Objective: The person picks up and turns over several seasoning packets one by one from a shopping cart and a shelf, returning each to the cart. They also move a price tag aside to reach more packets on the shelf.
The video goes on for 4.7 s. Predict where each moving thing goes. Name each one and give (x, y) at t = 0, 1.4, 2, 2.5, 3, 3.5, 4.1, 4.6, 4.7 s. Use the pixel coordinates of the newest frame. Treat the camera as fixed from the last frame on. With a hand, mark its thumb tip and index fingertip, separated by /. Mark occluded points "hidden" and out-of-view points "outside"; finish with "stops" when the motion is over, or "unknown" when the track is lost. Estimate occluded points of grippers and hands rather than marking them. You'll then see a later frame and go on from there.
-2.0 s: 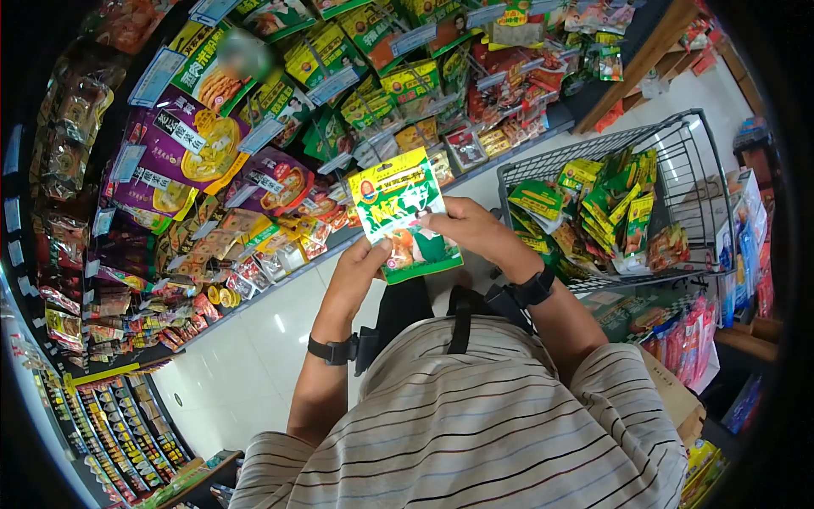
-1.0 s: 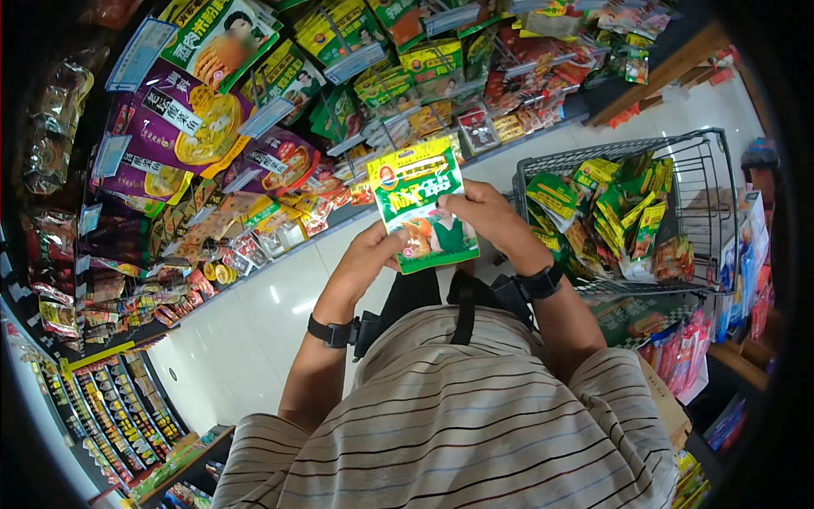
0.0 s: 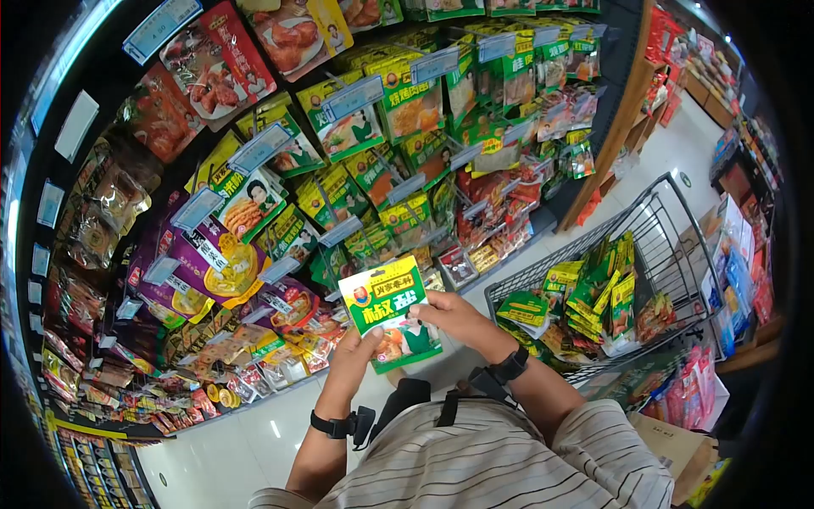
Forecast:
green and yellow pepper-salt packet: (390, 313) (393, 301) (379, 300) (372, 292) (382, 294) (389, 307) (389, 313) stops
left hand: (377, 330)/(384, 322) (376, 335)/(379, 328) (364, 335)/(369, 327) (356, 336)/(358, 317) (364, 337)/(366, 318) (370, 339)/(372, 324) (378, 337)/(379, 317) (362, 337)/(369, 323) (362, 335)/(371, 323)
right hand: (414, 313)/(404, 308) (416, 304)/(405, 294) (409, 311)/(397, 302) (406, 309)/(393, 294) (423, 312)/(408, 298) (421, 320)/(408, 307) (422, 324)/(409, 313) (413, 324)/(400, 317) (412, 323)/(400, 317)

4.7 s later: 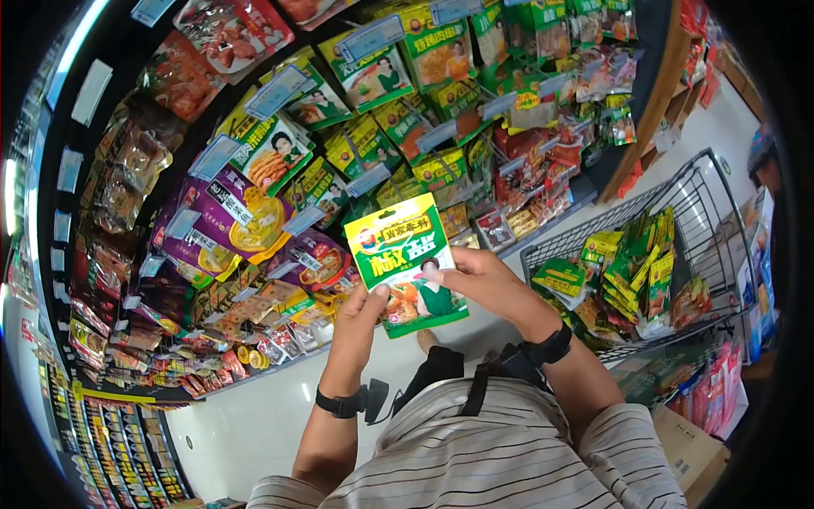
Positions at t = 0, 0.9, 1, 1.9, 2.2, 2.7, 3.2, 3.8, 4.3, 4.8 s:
green and yellow pepper-salt packet: (406, 265) (327, 210) (324, 209) (285, 197) (276, 194) (277, 189) (306, 180) (292, 135) (300, 127) (282, 122)
blue price tag in clear holder: (276, 92) (276, 92) (276, 92) (276, 92) (276, 92) (286, 91) (282, 96) (325, 83) (331, 89) (342, 88)
left hand: (382, 286)/(393, 274) (308, 219)/(320, 203) (303, 214)/(315, 199) (283, 189)/(312, 173) (277, 184)/(315, 174) (276, 181)/(315, 176) (283, 183)/(296, 181) (281, 156)/(290, 145) (288, 146)/(298, 136) (279, 138)/(281, 135)
right hand: (436, 274)/(424, 267) (373, 209)/(371, 208) (355, 204)/(354, 200) (279, 222)/(285, 219) (300, 147)/(307, 144) (292, 93)/(321, 75) (281, 81)/(285, 89) (327, 56)/(310, 71) (303, 74)/(310, 65) (301, 64)/(299, 75)

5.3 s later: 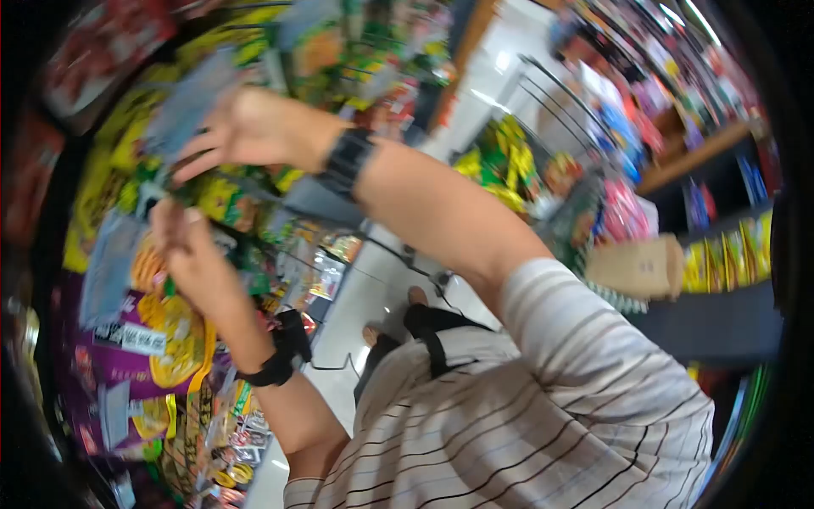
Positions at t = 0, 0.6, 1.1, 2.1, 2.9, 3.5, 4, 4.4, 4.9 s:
green and yellow chili powder packet: hidden hidden hidden (527, 124) (488, 234) (429, 295) (370, 362) (377, 370) (403, 339)
left hand: (189, 211)/(173, 200) (379, 232)/(376, 223) (494, 231)/(488, 233) (492, 210)/(486, 213) (472, 256)/(469, 243) (389, 322)/(391, 303) (383, 343)/(420, 332) (392, 354)/(441, 339) (361, 374)/(377, 355)
right hand: (207, 100)/(181, 113) (441, 163)/(407, 184) (529, 160)/(518, 163) (544, 122)/(534, 126) (534, 184)/(505, 177) (481, 285)/(447, 279) (481, 355)/(464, 351) (434, 326)/(421, 321) (431, 315)/(429, 319)

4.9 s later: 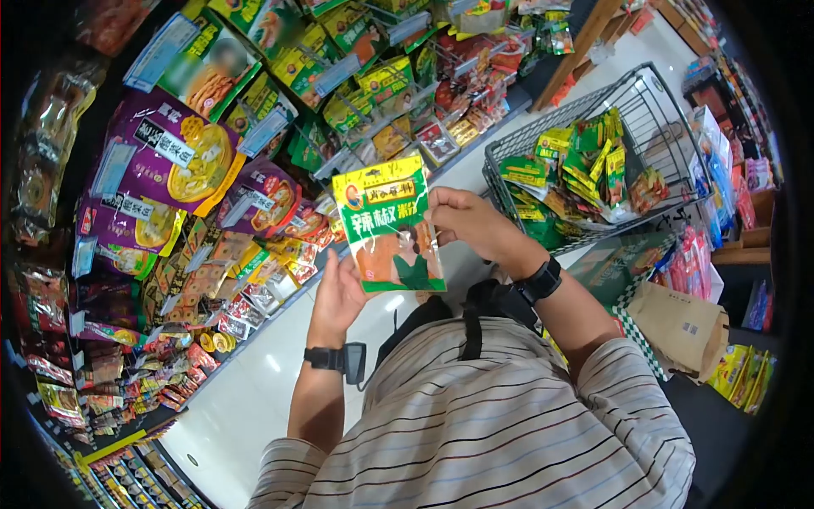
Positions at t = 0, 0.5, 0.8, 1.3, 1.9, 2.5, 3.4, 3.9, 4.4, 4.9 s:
green and yellow chili powder packet: (389, 225) (402, 233) (426, 228) (489, 221) (510, 189) (511, 146) (462, 70) (451, 85) (462, 67) (460, 62)
left hand: (341, 253)/(368, 244) (386, 257)/(387, 242) (412, 254)/(411, 241) (474, 235)/(474, 235) (504, 217)/(494, 205) (494, 151)/(488, 149) (443, 76)/(446, 75) (453, 66)/(484, 72) (468, 62)/(499, 69) (452, 53)/(475, 55)
right hand: (428, 213)/(426, 219) (438, 221)/(434, 227) (457, 226)/(454, 232) (511, 213)/(506, 221) (541, 197)/(528, 195) (544, 146)/(527, 148) (488, 73)/(485, 78) (476, 89)/(467, 63) (475, 104)/(469, 83) (498, 62)/(493, 63)

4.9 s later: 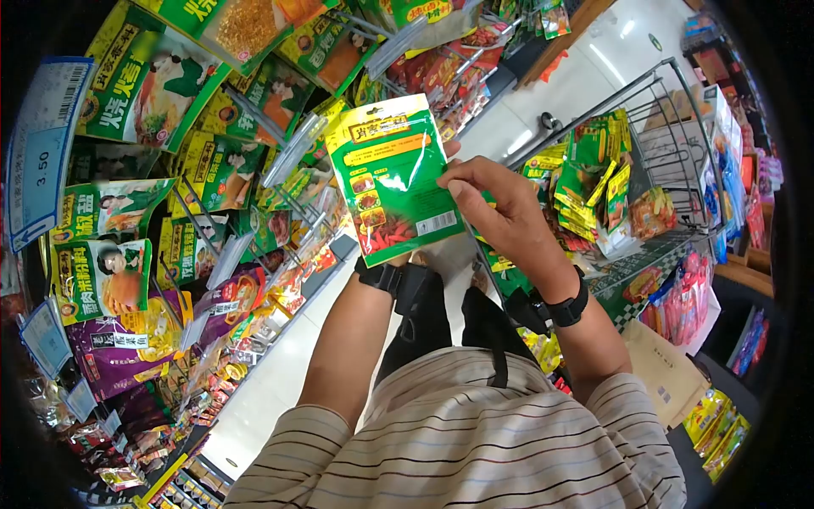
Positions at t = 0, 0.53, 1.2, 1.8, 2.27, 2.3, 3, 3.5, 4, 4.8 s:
green and yellow chili powder packet: (396, 179) (412, 158) (407, 161) (400, 154) (398, 151) (396, 150) (399, 149) (411, 161) (420, 201) (467, 265)
left hand: (384, 153)/(425, 134) (383, 148)/(404, 155) (377, 175)/(386, 167) (371, 164)/(379, 151) (387, 164)/(394, 152) (387, 163)/(393, 150) (375, 152)/(384, 141) (381, 166)/(390, 156) (391, 212)/(398, 201) (436, 278)/(444, 262)
right hand: (456, 193)/(449, 183) (431, 169)/(429, 160) (454, 144)/(445, 155) (471, 56)/(449, 54) (454, 29)/(424, 40) (453, 30)/(424, 41) (449, 42)/(422, 51) (465, 57)/(427, 63) (508, 176)/(495, 173) (515, 270)/(507, 270)

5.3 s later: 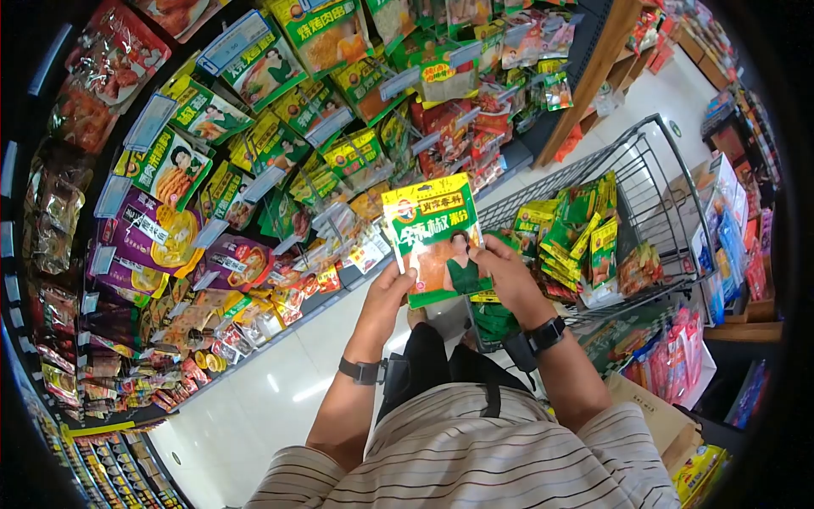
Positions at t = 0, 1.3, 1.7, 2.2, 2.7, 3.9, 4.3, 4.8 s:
green and yellow chili powder packet: (438, 241) (442, 272) (432, 278) (420, 284) (415, 276) (362, 213) (353, 189) (337, 181)
left hand: (412, 272)/(418, 262) (419, 307)/(422, 295) (410, 312)/(413, 299) (399, 319)/(403, 308) (395, 313)/(398, 300) (338, 232)/(347, 226) (332, 207)/(339, 201) (317, 200)/(321, 192)
right hand: (474, 251)/(468, 252) (481, 286)/(479, 288) (471, 289)/(470, 292) (458, 297)/(449, 292) (454, 288)/(443, 281) (396, 210)/(392, 215) (385, 188)/(383, 193) (368, 133)/(364, 123)

